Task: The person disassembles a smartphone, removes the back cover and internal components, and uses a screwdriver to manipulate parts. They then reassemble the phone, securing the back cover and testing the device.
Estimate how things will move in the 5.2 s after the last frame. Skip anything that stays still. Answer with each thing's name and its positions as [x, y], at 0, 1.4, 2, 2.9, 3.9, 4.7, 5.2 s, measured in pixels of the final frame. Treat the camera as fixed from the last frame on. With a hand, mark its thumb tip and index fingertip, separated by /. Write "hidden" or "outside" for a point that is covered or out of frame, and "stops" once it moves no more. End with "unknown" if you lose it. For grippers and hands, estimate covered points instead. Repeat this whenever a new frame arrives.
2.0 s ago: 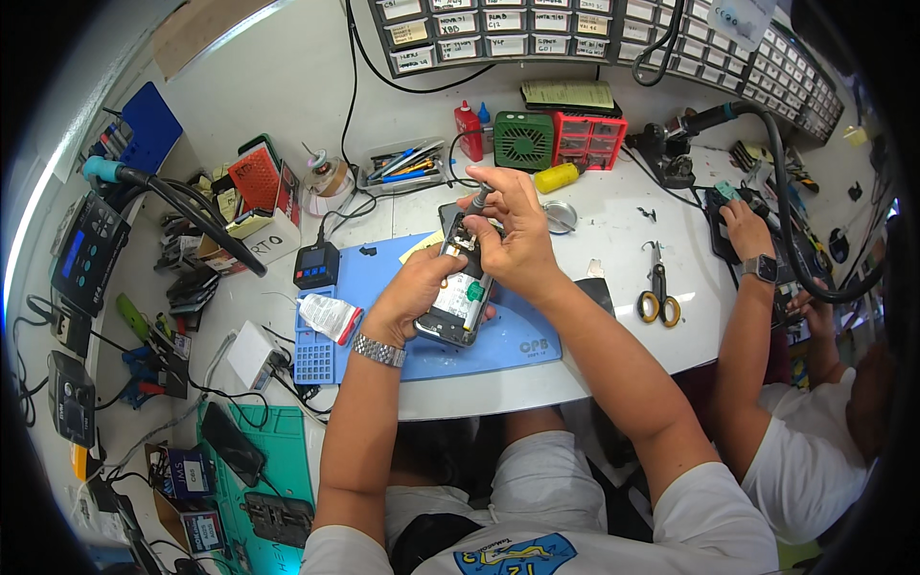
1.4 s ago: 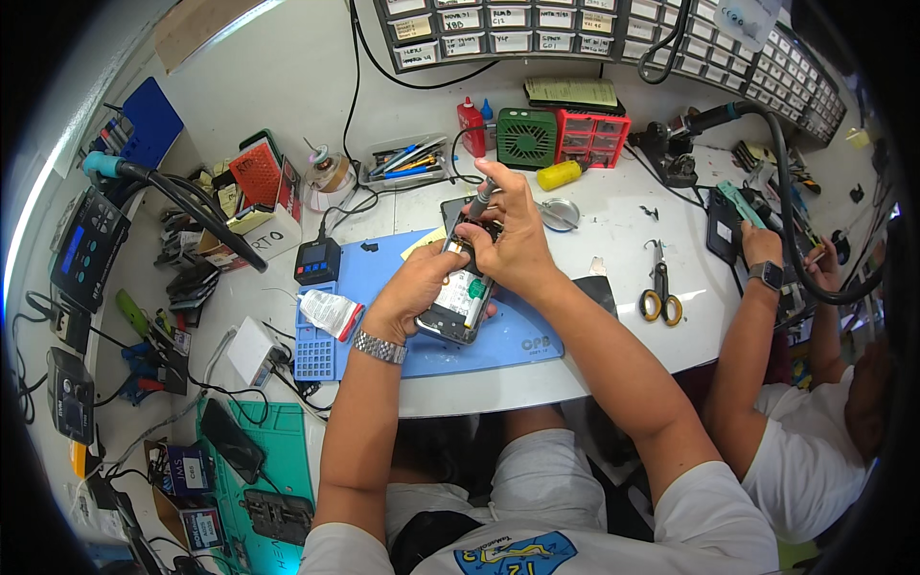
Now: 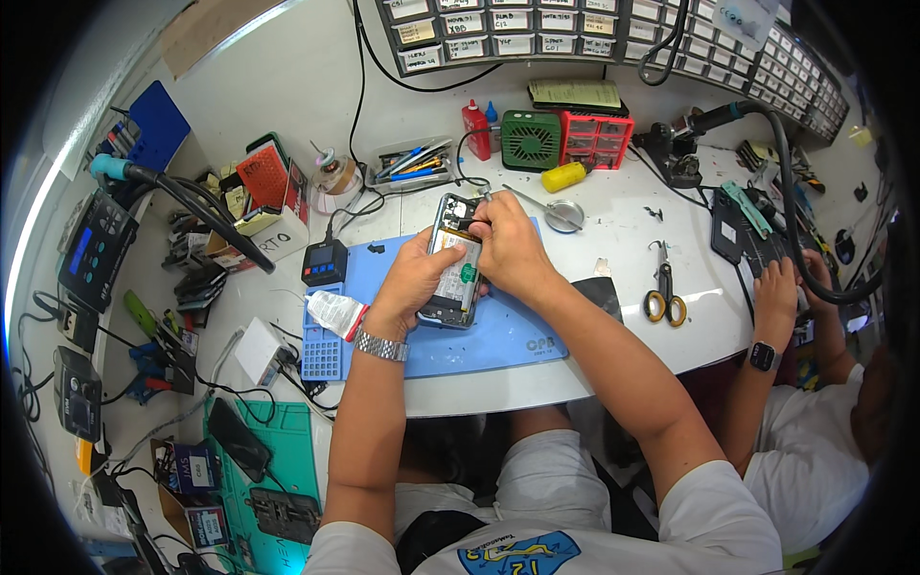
silver precision screwdriver: [484, 198] [499, 199] [485, 214] [479, 212] [504, 195] [471, 213] [472, 211]
left hand: [464, 247]/[468, 236] [462, 238]/[476, 236] [467, 247]/[478, 242] [467, 249]/[479, 247] [442, 240]/[450, 232] [464, 260]/[466, 237] [466, 264]/[470, 238]
right hand: [475, 230]/[477, 224] [479, 212]/[500, 164] [475, 224]/[479, 181] [471, 235]/[476, 175] [473, 243]/[475, 213] [474, 246]/[476, 231] [475, 244]/[475, 226]

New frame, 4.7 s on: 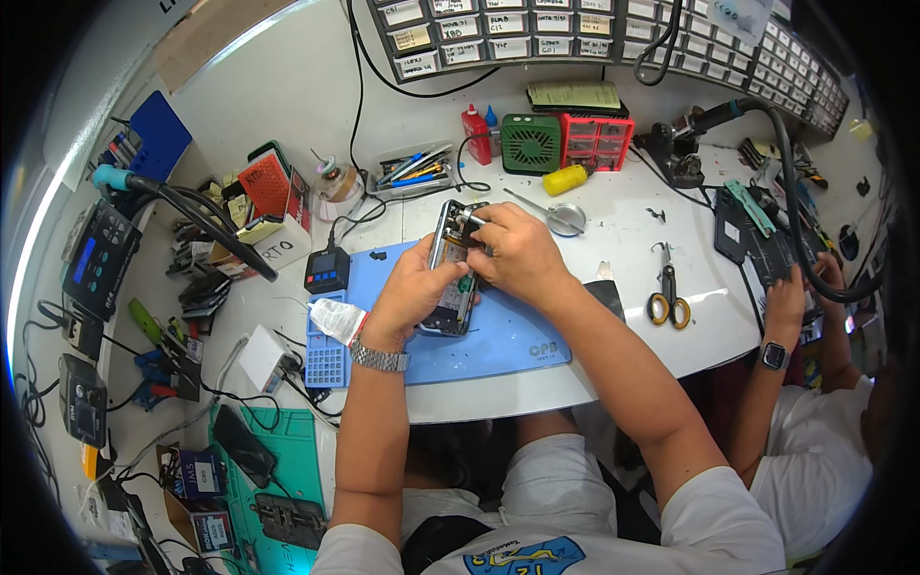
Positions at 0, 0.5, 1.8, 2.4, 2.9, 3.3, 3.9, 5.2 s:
opened smartphone body: [453, 270] [458, 270] [449, 255] [461, 269] [461, 272] [462, 273] [436, 256] [447, 259]
silver precision screwdriver: [471, 218] [473, 216] [514, 180] [499, 201] [478, 217] [474, 221] [514, 211] [505, 213]
thin phone frame rim: [453, 270] [458, 270] [449, 255] [461, 269] [461, 272] [462, 273] [436, 256] [450, 260]
black motherboard cover plate: [460, 223] [463, 222] [448, 208] [466, 221] [466, 223] [465, 224] [432, 210] [452, 213]
left hand: [465, 266]/[468, 243] [467, 269]/[472, 243] [436, 218]/[462, 223] [470, 251]/[476, 233] [470, 250]/[474, 240] [471, 251]/[477, 244] [442, 237]/[445, 228] [461, 238]/[462, 231]
right hand: [476, 252]/[477, 236] [476, 249]/[476, 232] [511, 194]/[507, 160] [482, 217]/[506, 164] [474, 230]/[469, 184] [470, 237]/[467, 183] [504, 237]/[504, 180] [477, 247]/[488, 209]

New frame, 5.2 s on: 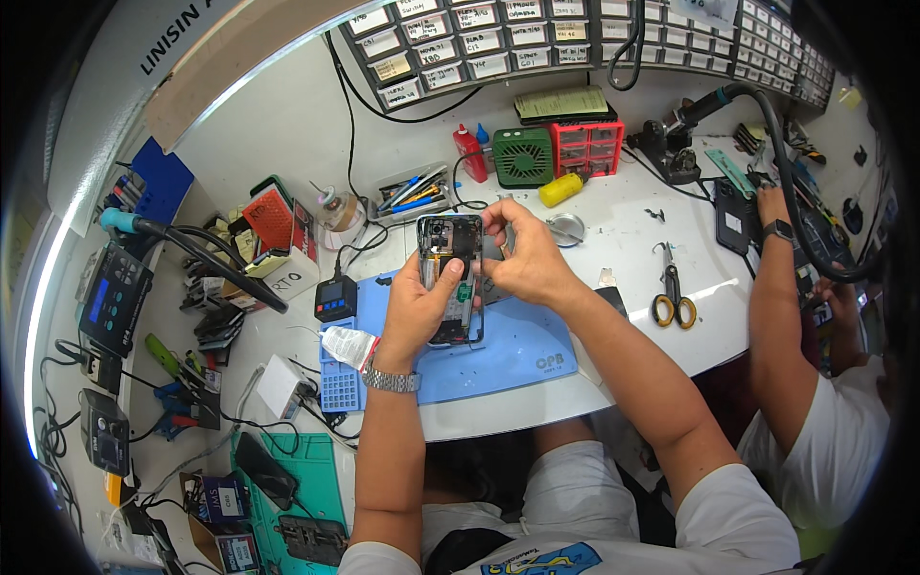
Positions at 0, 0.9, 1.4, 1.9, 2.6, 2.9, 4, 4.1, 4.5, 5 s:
silver precision screwdriver: [502, 230] [508, 225] [505, 226] [513, 216] [499, 218] [482, 234] [519, 212] [519, 214] [512, 221] [537, 202]
thin phone frame rim: [451, 282] [460, 285] [449, 282] [433, 273] [439, 278] [440, 284] [436, 283] [436, 283] [436, 284] [447, 283]
black motherboard cover plate: [450, 236] [460, 240] [447, 233] [427, 226] [432, 232] [436, 235] stops
left hand: [460, 260]/[461, 251] [470, 267]/[472, 258] [454, 258]/[460, 254] [426, 242]/[448, 248] [471, 274]/[464, 236] [473, 282]/[459, 239] [465, 292]/[465, 247] [466, 294]/[467, 248] [464, 294]/[469, 247] [485, 292]/[468, 256]
right hand: [478, 266]/[485, 228] [483, 264]/[497, 238] [483, 255]/[486, 240] [498, 215]/[503, 174] [472, 235]/[503, 177] [460, 251]/[484, 189] [492, 214]/[524, 182] [493, 213]/[521, 185] [492, 211]/[511, 199] [504, 202]/[545, 167]

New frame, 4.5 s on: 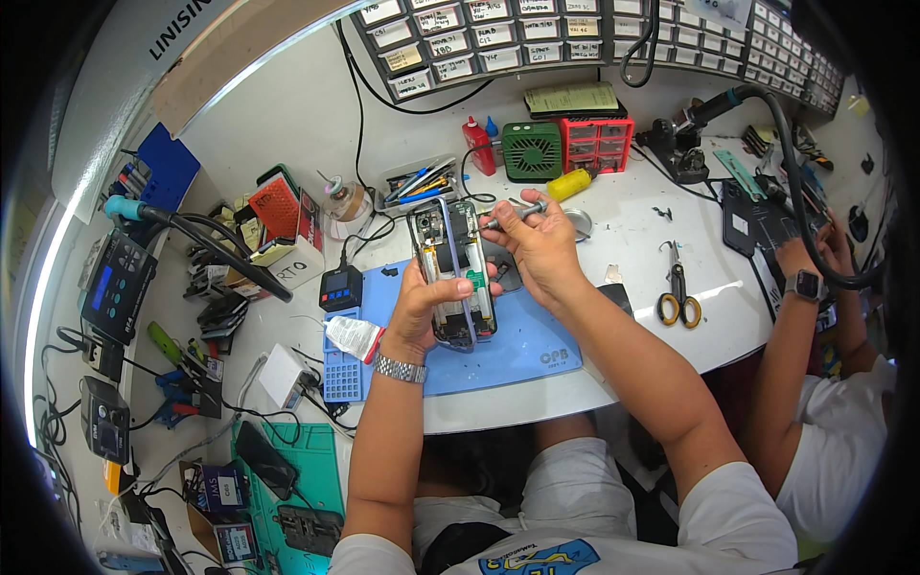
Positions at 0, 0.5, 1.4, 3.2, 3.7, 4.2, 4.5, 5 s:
silver precision screwdriver: [519, 214] [545, 196] [483, 239] [510, 226] stops
thin phone frame rim: [441, 276] [452, 275] [466, 283] [452, 279] stops
black motherboard cover plate: [444, 223] [444, 230] [462, 235] [448, 234] [444, 227] [449, 228] stops
left hand: [469, 287]/[475, 240] [490, 284]/[474, 249] [495, 288]/[480, 256] [467, 262]/[461, 246] [469, 257]/[462, 238] stops
right hand: [499, 204]/[518, 193] [512, 195]/[553, 162] [473, 248]/[476, 203] [489, 244]/[483, 233] [481, 239]/[473, 232] stops

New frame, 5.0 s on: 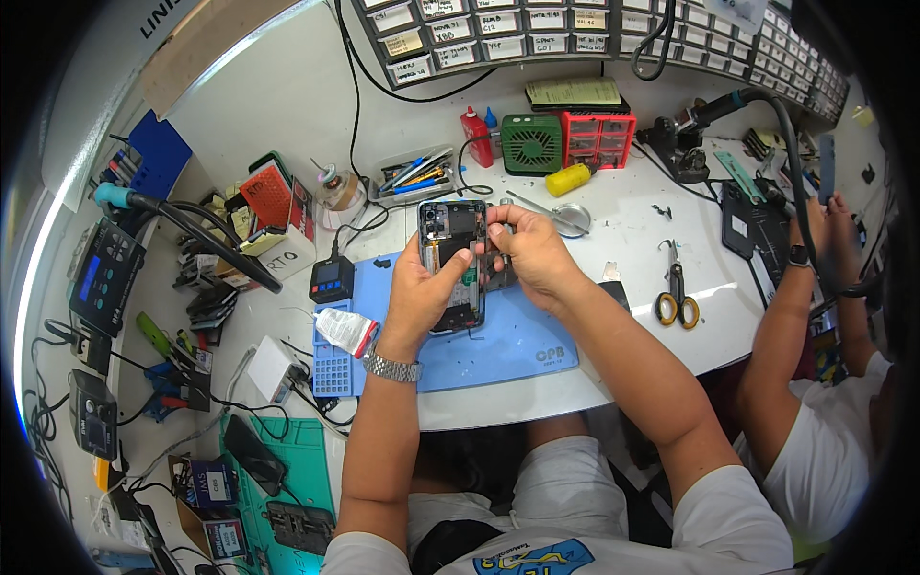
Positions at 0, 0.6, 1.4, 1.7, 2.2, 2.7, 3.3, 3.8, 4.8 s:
silver precision screwdriver: [505, 223] [512, 224] hidden hidden hidden hidden hidden [509, 198] [524, 195]
thin phone frame rim: [453, 267] [457, 270] [464, 272] [464, 273] [468, 274] [451, 269] [457, 263] [468, 249] [467, 268]
black motherboard cover plate: [451, 221] [454, 223] [466, 226] [466, 227] [471, 228] [482, 234] [467, 248] [484, 230] [487, 247]
left hand: [470, 250]/[461, 228] [475, 255]/[466, 229] [484, 266]/[473, 234] [486, 266]/[475, 235] [487, 266]/[476, 233] [470, 259]/[458, 230] [465, 265]/[457, 228] [451, 246]/[451, 222] [441, 281]/[448, 218]
right hand: [484, 227]/[476, 221] [477, 218]/[480, 213] [494, 206]/[483, 202] [498, 211]/[485, 203] [501, 208]/[489, 202] [499, 200]/[489, 204] [483, 215]/[479, 213] [503, 202]/[499, 205] [512, 215]/[511, 208]

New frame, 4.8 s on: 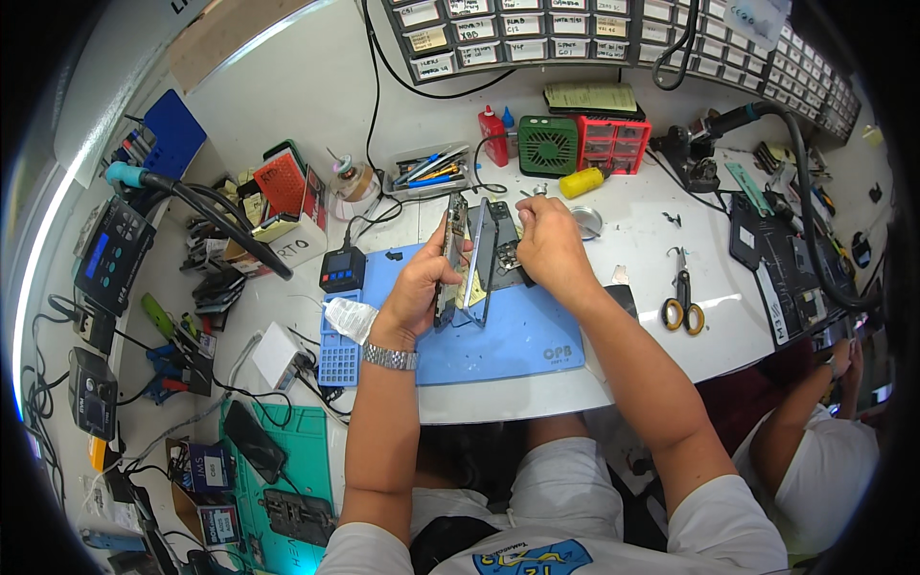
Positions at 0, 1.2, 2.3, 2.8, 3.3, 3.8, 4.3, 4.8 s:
opened smartphone body: [451, 262] [458, 264] [442, 253] [403, 245] [401, 426] outside hidden hidden
silver precision screwdriver: [538, 196] [515, 208] [521, 210] [558, 192] hidden hidden hidden hidden
metal tweezers: hidden [564, 215] [564, 215] [561, 207] [558, 201] [561, 160] [340, 303] hidden
left hand: [453, 275]/[462, 214] [461, 284]/[481, 227] [438, 261]/[454, 224] [384, 241]/[404, 207] [416, 449]/[407, 385] outside/[383, 574] outside outside
right hand: [525, 215]/[524, 208] [474, 246]/[477, 231] [497, 240]/[500, 230] [549, 200]/[550, 174] [578, 206]/[588, 204] [576, 162]/[592, 159] [388, 308]/[379, 308] [223, 526]/[217, 506]

